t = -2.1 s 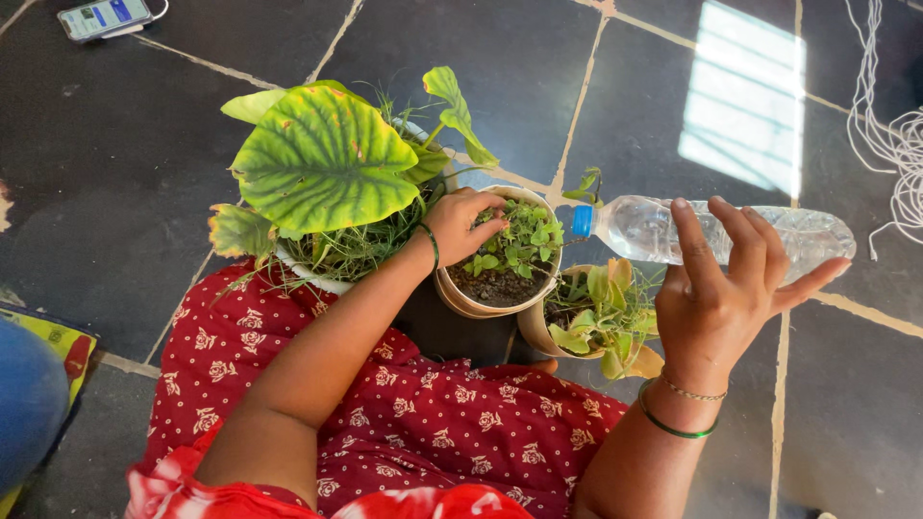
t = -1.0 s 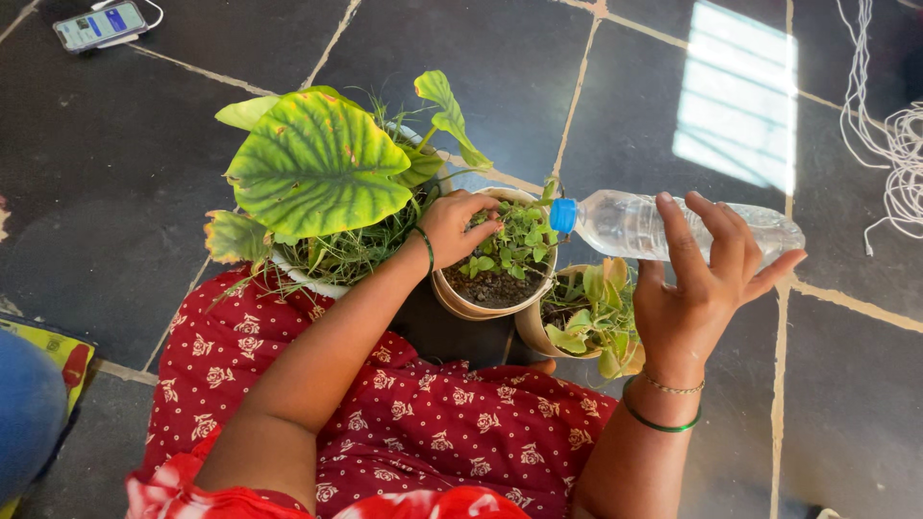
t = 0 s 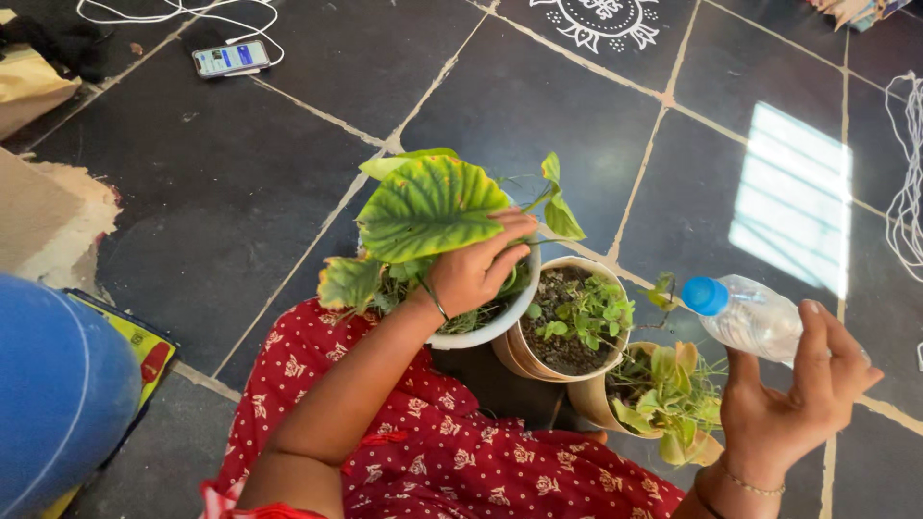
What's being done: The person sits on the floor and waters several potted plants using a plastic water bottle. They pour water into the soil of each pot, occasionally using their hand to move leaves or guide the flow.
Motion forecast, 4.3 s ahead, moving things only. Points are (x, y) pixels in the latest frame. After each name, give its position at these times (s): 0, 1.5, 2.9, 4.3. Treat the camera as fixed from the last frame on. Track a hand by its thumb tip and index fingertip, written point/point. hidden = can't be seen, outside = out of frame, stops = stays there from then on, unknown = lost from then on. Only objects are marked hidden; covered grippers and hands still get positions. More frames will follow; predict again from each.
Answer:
clear plastic water bottle with blue cap: (772, 326) (622, 214) (641, 252) (667, 271)
left hand: (522, 250)/(531, 222) (490, 247)/(498, 219) stops
right hand: (735, 338)/(795, 319) (626, 241)/(589, 201) (638, 282)/(610, 236) (657, 296)/(629, 260)

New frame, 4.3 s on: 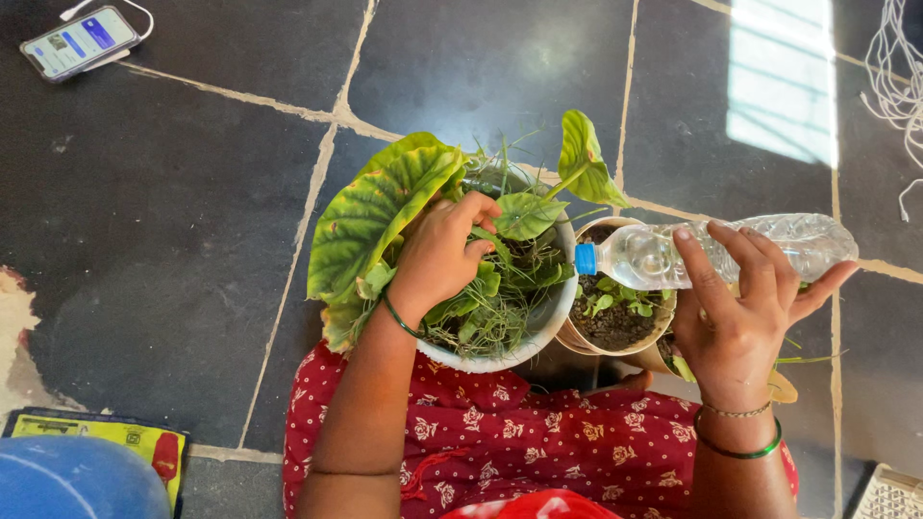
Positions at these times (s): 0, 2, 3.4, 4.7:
clear plastic water bottle with blue cap: (718, 252) (722, 295) (843, 288) (848, 295)
right hand: (705, 277)/(674, 246) (699, 329)/(718, 296) (801, 307)/(853, 278) (827, 331)/(820, 290)

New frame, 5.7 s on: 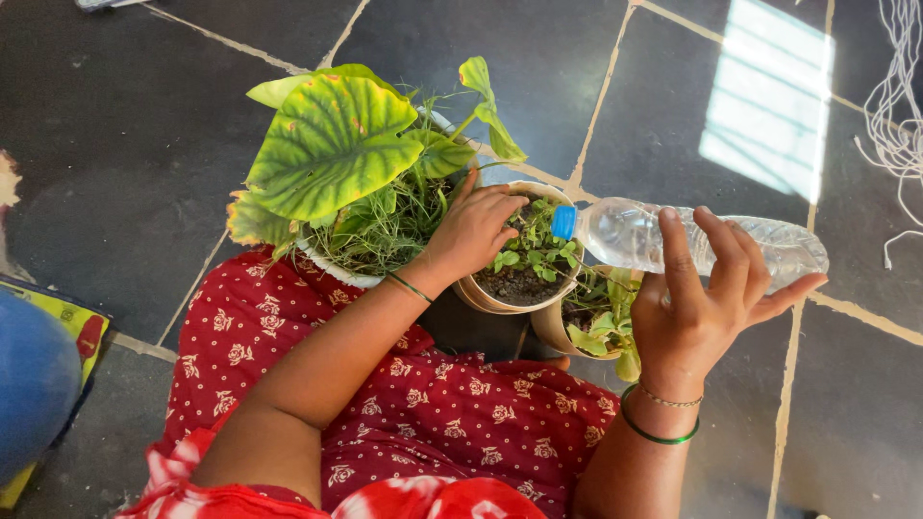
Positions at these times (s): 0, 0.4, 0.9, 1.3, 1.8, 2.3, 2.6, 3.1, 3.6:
clear plastic water bottle with blue cap: (691, 242) (681, 240) (694, 242) (717, 247) (733, 256) (722, 257) (727, 259) (728, 260) (717, 257)
left hand: (514, 233)/(523, 201) (512, 233)/(523, 202) (513, 236)/(523, 202) (514, 234)/(524, 201) (534, 313)/(532, 263) (557, 409)/(574, 373) (555, 423)/(574, 393) (536, 405)/(559, 393) (511, 251)/(512, 205)
right hand: (687, 275)/(656, 230) (679, 272)/(644, 225) (686, 269)/(661, 229) (710, 287)/(689, 231) (718, 274)/(706, 232) (708, 274)/(696, 232) (713, 279)/(701, 233) (722, 288)/(705, 236) (711, 287)/(690, 240)

